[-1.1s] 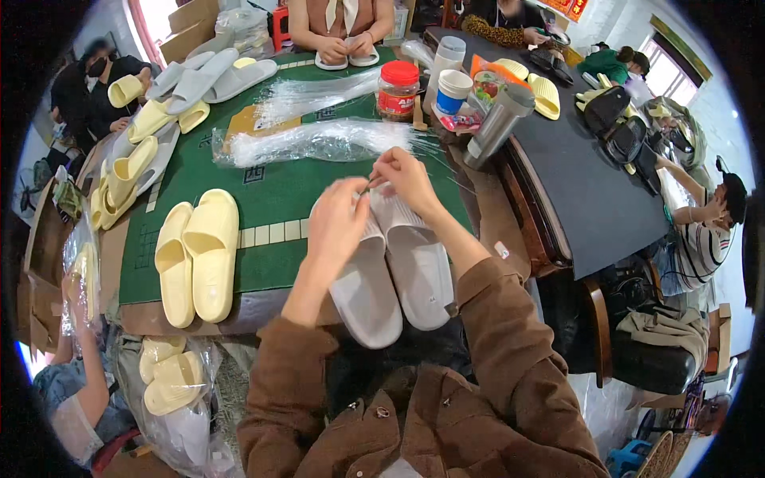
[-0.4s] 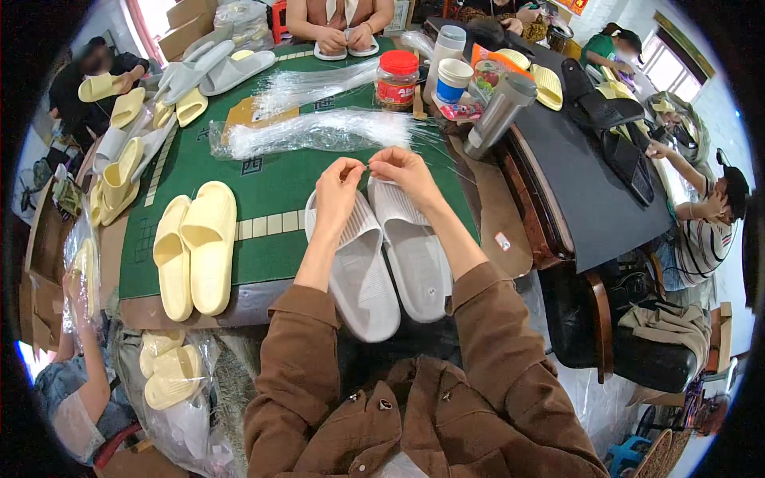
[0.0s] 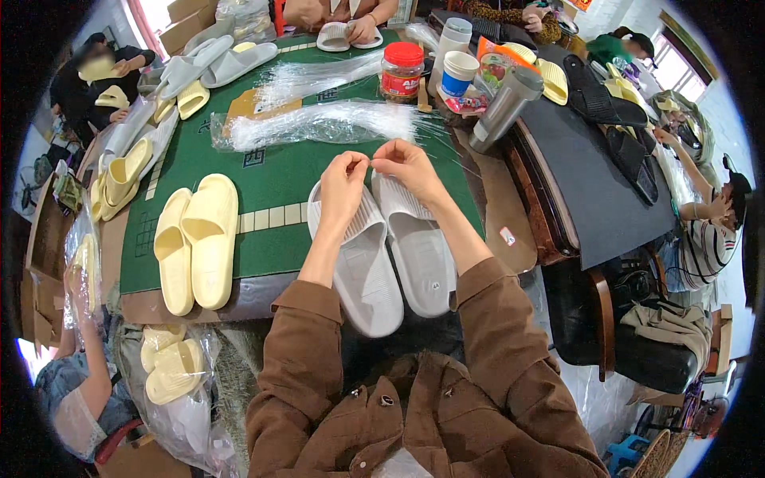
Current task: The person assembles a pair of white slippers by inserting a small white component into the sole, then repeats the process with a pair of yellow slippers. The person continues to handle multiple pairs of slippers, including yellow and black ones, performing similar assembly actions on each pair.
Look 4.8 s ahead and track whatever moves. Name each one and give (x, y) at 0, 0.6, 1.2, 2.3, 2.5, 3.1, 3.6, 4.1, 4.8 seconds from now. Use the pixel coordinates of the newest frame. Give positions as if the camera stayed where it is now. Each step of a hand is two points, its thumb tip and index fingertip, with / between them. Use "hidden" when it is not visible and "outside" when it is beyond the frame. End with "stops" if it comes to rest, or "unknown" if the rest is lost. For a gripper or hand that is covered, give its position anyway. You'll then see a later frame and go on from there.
pair of black slippers: (631, 163) (631, 163) (631, 163) (631, 163) (631, 163) (635, 159) (585, 177) (593, 191) (580, 189)
left hand: (363, 161)/(364, 161) (380, 169)/(376, 160) (374, 171)/(371, 166) (341, 162)/(342, 161) (333, 158)/(338, 159) (329, 163)/(334, 165) (352, 159)/(352, 162) (337, 191)/(334, 183) (383, 279)/(383, 235)
right hand: (374, 164)/(375, 158) (375, 163)/(378, 157) (462, 125)/(456, 128) (650, 180)/(644, 176) (635, 175)/(641, 184) (631, 177)/(636, 190) (587, 201)/(598, 215) (596, 197)/(592, 196) (595, 190)/(592, 179)

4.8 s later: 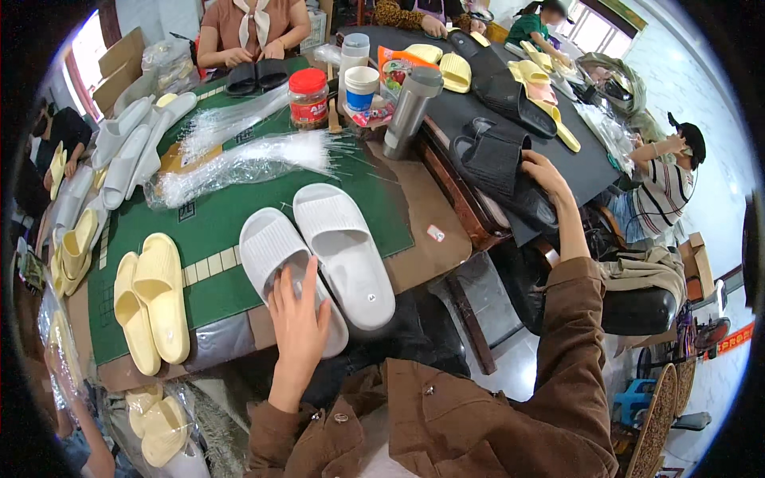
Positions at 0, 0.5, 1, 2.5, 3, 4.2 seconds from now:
pair of light gray slippers: (318, 263) (322, 262) (291, 276) (139, 307) stops
pair of black slippers: (500, 170) (510, 167) (418, 245) (284, 267) (284, 267) (305, 251)
left hand: (323, 301)/(311, 260) (352, 268)/(330, 242) (311, 278)/(300, 253) (372, 314)/(376, 279) (285, 325)/(283, 314) (328, 256)/(300, 244)
right hand: (521, 166)/(517, 156) (530, 161)/(529, 143) (440, 229)/(444, 216) (380, 272)/(354, 274) (472, 226)/(475, 199) (320, 240)/(330, 239)

